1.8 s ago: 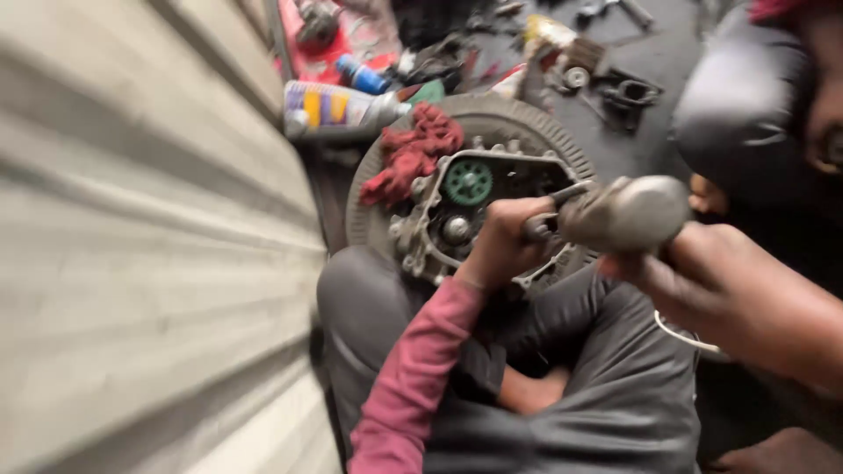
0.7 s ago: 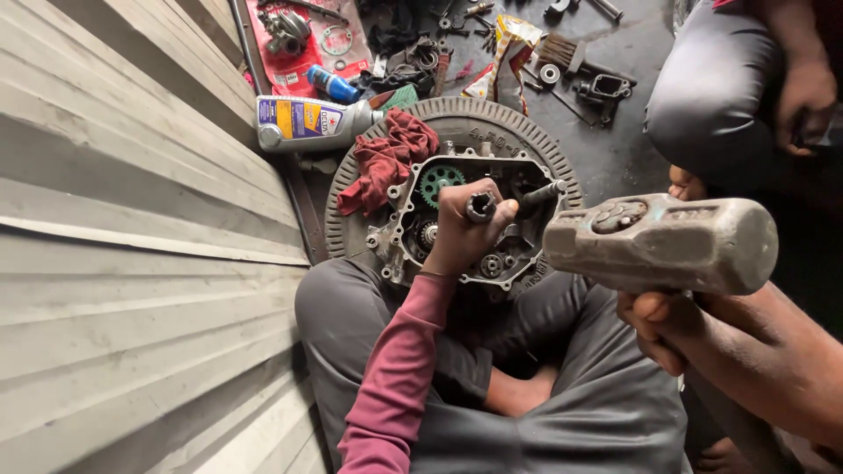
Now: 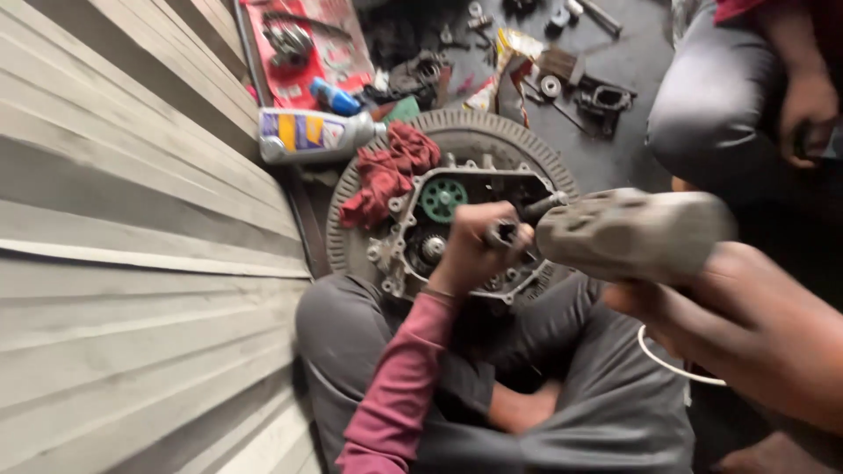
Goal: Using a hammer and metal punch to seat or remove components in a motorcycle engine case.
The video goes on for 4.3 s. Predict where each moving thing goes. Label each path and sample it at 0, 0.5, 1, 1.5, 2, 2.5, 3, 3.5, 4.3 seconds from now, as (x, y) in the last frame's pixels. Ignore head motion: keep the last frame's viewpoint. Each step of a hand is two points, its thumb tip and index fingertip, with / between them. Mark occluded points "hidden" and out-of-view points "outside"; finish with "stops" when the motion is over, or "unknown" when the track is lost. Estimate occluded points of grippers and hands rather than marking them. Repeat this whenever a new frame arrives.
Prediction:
sledge hammer with dark handle: (635, 244) (763, 294) (757, 293) (646, 233) (747, 328) (714, 264) (697, 381) (631, 382) (614, 387)
hollow metal pipe driver: (502, 234) (516, 222) (540, 223) (591, 261) (549, 220) (559, 229) (564, 221) (710, 220) (651, 207)
left hand: (529, 234)/(510, 239) (544, 228)/(516, 236) (557, 239)/(534, 238) (588, 265)/(563, 259) (568, 235)/(541, 238) (570, 240)/(547, 237) (582, 233)/(554, 239) (716, 243)/(678, 240) (658, 198)/(636, 180)
right hand: (606, 302)/(636, 314) (801, 333)/(723, 348) (796, 339)/(722, 347) (654, 275)/(658, 291) (739, 356)/(712, 369) (685, 296)/(668, 313) (686, 407)/(667, 390) (607, 399)/(606, 403) (606, 413)/(595, 400)

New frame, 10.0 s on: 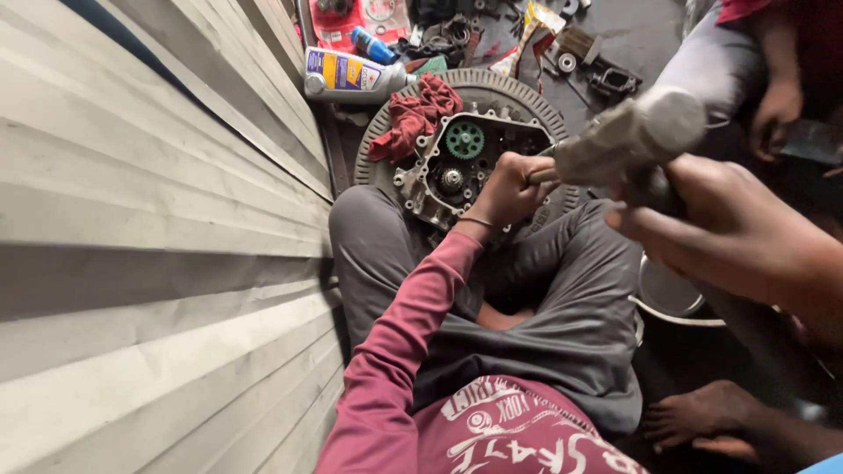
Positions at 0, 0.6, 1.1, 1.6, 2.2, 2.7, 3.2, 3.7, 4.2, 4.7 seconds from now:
sledge hammer with dark handle: (632, 145) (744, 203) (763, 220) (677, 131) (703, 189) (697, 240) (713, 151) outside (759, 213) (716, 192)
solid steel punch: (537, 176) (482, 129) (534, 127) (562, 166) (564, 161) (539, 120) (555, 145) (559, 157) (540, 144) (562, 171)
left hand: (558, 178)/(549, 179) (515, 143)/(511, 160) (559, 133)/(538, 152) (579, 171)/(574, 170) (565, 167)/(576, 161) (569, 131)/(552, 147) (575, 148)/(560, 152) (577, 164)/(563, 166) (572, 154)/(548, 168) (583, 171)/(575, 177)
right hand: (631, 223)/(641, 220) (668, 286)/(683, 282) (689, 268)/(701, 268) (659, 223)/(659, 218) (670, 273)/(680, 269) (666, 307)/(671, 297) (664, 230)/(667, 233) (758, 214)/(753, 231) (714, 290)/(729, 297) (683, 274)/(684, 274)

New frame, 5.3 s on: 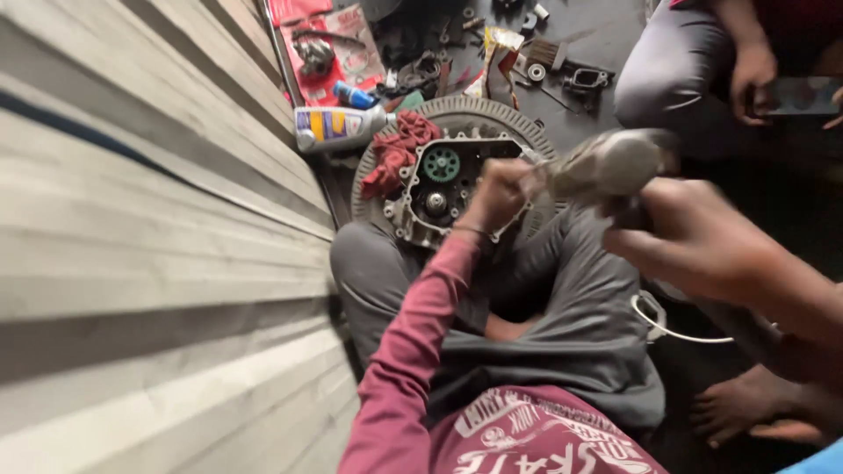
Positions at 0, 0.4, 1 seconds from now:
sledge hammer with dark handle: (609, 174) (620, 214) (635, 214)
solid steel punch: (524, 179) (427, 149) (438, 149)
left hand: (533, 179)/(527, 181) (474, 144)/(479, 151) (471, 147)/(467, 166)
right hand: (611, 238)/(624, 232) (623, 283)/(638, 274) (631, 283)/(633, 270)

